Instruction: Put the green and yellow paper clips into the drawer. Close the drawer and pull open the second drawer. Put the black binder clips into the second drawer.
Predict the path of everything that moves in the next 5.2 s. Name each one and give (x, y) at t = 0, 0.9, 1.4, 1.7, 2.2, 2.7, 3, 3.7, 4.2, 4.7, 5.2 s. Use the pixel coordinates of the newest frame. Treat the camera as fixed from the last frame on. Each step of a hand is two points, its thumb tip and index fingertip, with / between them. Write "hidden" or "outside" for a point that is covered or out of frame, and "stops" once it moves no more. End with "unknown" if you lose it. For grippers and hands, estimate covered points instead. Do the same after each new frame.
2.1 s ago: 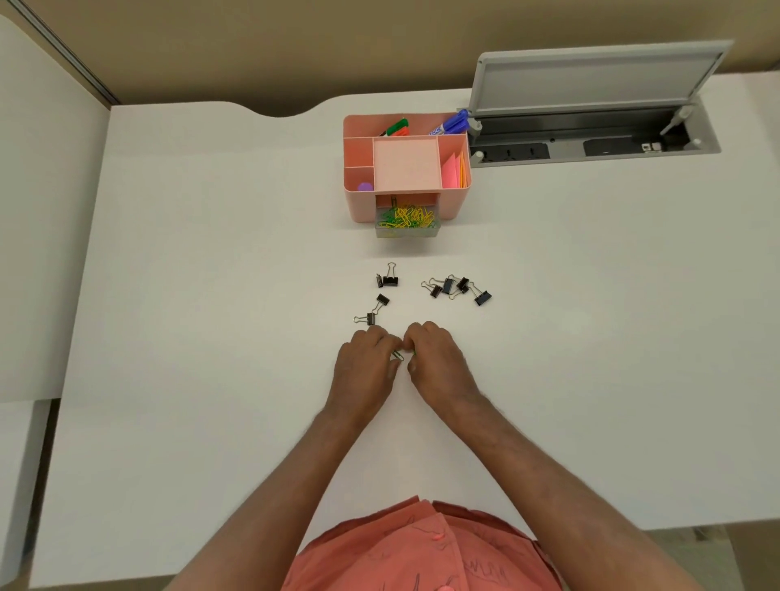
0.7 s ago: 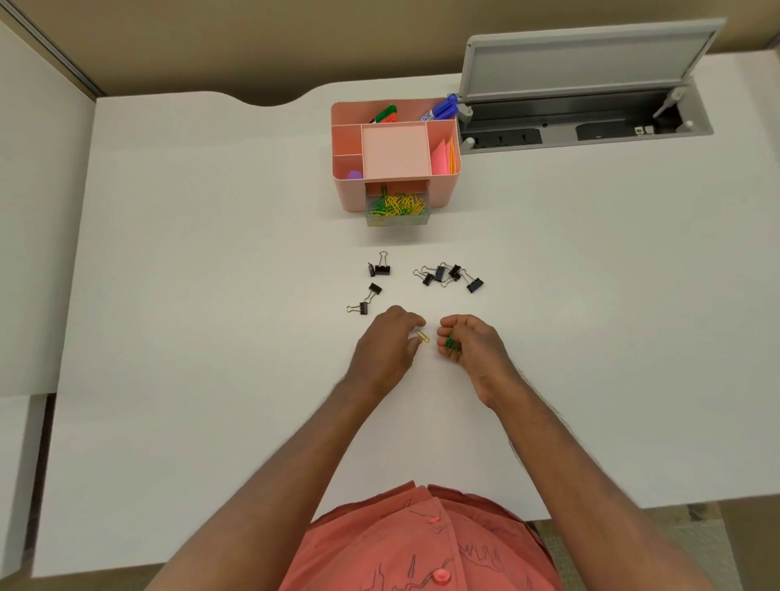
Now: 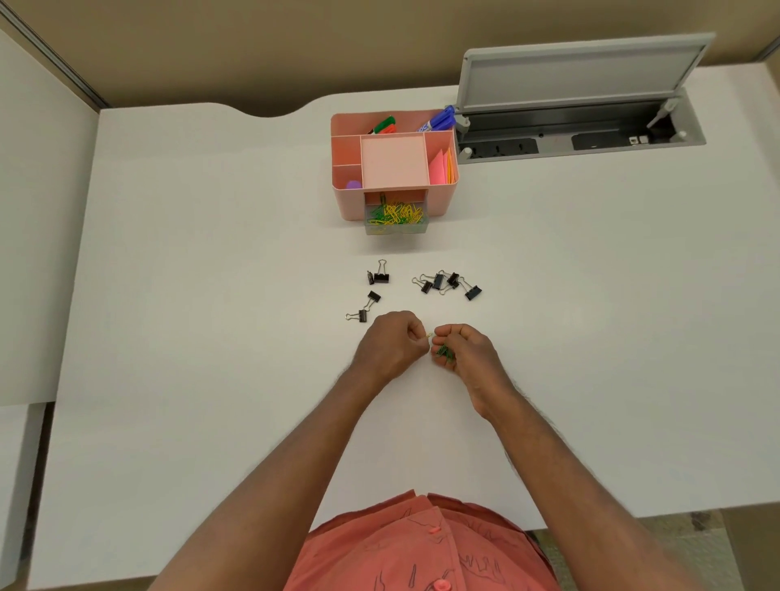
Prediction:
clear plastic drawer with paper clips: (396, 218) (396, 218) (396, 218) (396, 218) (395, 208) (391, 199) stops
clear plastic drawer: hidden hidden hidden hidden hidden (378, 206) (386, 208) (397, 226) stops
black binder clip: (362, 316) (362, 316) (362, 316) (362, 316) (362, 316) (362, 316) (362, 316) (362, 316) (362, 316) (370, 300) (373, 314)
black binder clip: (438, 281) (438, 281) (438, 281) (438, 281) (438, 281) (438, 281) (438, 281) (438, 281) (438, 281) (433, 297) (429, 315)
black binder clip: (453, 280) (453, 280) (453, 280) (453, 280) (453, 280) (453, 280) (453, 280) (453, 280) (453, 280) (439, 307) (432, 325)
black binder clip: (473, 292) (473, 292) (473, 292) (473, 292) (473, 292) (473, 292) (473, 292) (473, 292) (460, 291) (448, 289) (446, 315)
left hand: (421, 342)/(420, 345) (337, 184)/(331, 189) (343, 188)/(334, 184) (343, 189)/(334, 179) (344, 191)/(335, 173) (343, 189)/(333, 172) (344, 188)/(333, 174) (345, 190)/(333, 174) (365, 251)/(342, 226) (385, 327)/(379, 296) (365, 321)/(375, 319)
right hand: (447, 343)/(435, 337) (413, 206)/(403, 200) (403, 201)/(386, 201) (434, 222)/(421, 212) (408, 226)/(403, 219) (399, 212)/(399, 199) (391, 243)/(393, 204) (396, 269)/(398, 231) (440, 292)/(462, 257) (454, 318)/(437, 284) (449, 324)/(440, 310)

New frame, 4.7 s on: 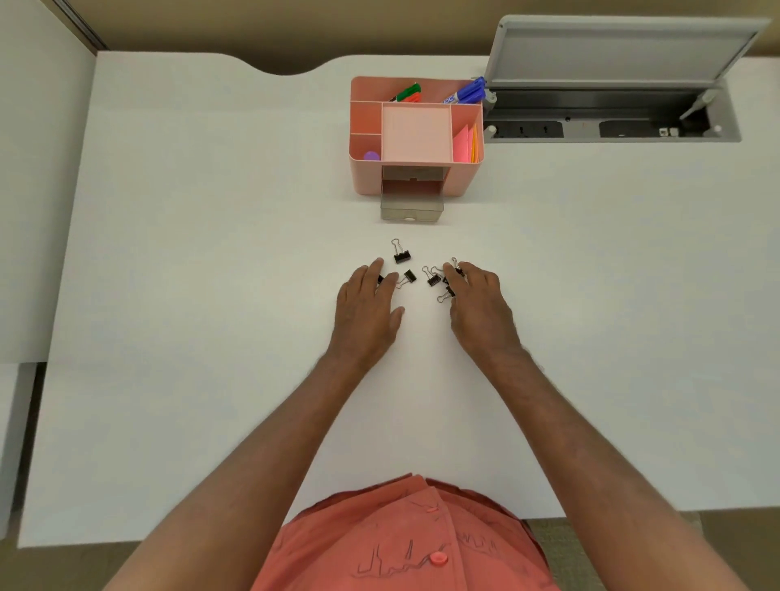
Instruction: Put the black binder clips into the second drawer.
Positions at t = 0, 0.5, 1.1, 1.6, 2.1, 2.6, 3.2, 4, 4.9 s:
black binder clip: (380, 279) (382, 293) (384, 310) (383, 301) (375, 297) (390, 193) hidden hidden hidden
black binder clip: (445, 279) (439, 298) (438, 297) (438, 297) (438, 297) (436, 299) (434, 301) (466, 249) (412, 195)
black binder clip: (450, 291) (442, 309) (442, 309) (442, 309) (442, 309) hidden hidden hidden hidden
black binder clip: (461, 273) (458, 300) (439, 228) (416, 199) (429, 206) (429, 206) (429, 206) hidden hidden
left hand: (394, 308)/(389, 275) (373, 300)/(384, 299) (386, 329)/(386, 304) (373, 309)/(382, 298) (378, 306)/(382, 297) (384, 203)/(403, 195) (392, 204)/(415, 192) (406, 278)/(406, 267) (399, 273)/(404, 262)
right hand: (465, 303)/(450, 267) (460, 309)/(452, 294) (448, 232)/(436, 220) (430, 199)/(409, 200) (445, 205)/(427, 201) (438, 312)/(427, 285) (450, 311)/(432, 300) (450, 248)/(441, 242) (424, 195)/(405, 193)

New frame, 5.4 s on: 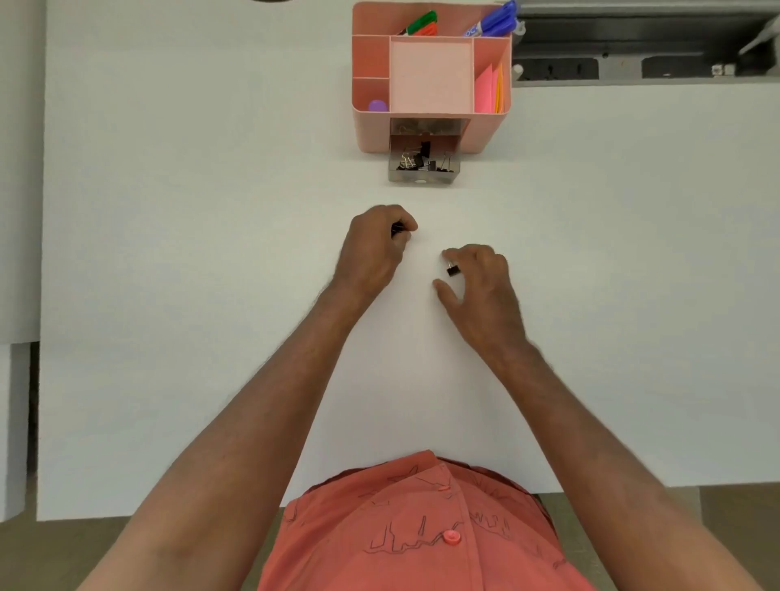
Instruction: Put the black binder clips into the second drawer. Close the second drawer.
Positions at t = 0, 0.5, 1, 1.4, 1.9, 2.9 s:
clear plastic drawer: (423, 167) (423, 167) (423, 167) (423, 167) (423, 167) (426, 143)
black binder clip: (453, 269) (464, 272) (464, 263) (451, 157) hidden hidden
left hand: (398, 229)/(410, 225) (407, 164)/(430, 155) (411, 164)/(426, 152) (370, 119)/(358, 123) (370, 110)/(355, 97) (368, 112)/(352, 90)
right hand: (448, 283)/(446, 260) (457, 280)/(449, 272) (456, 275)/(447, 264) (451, 178)/(438, 166) (458, 175)/(448, 158) (456, 135)/(426, 150)

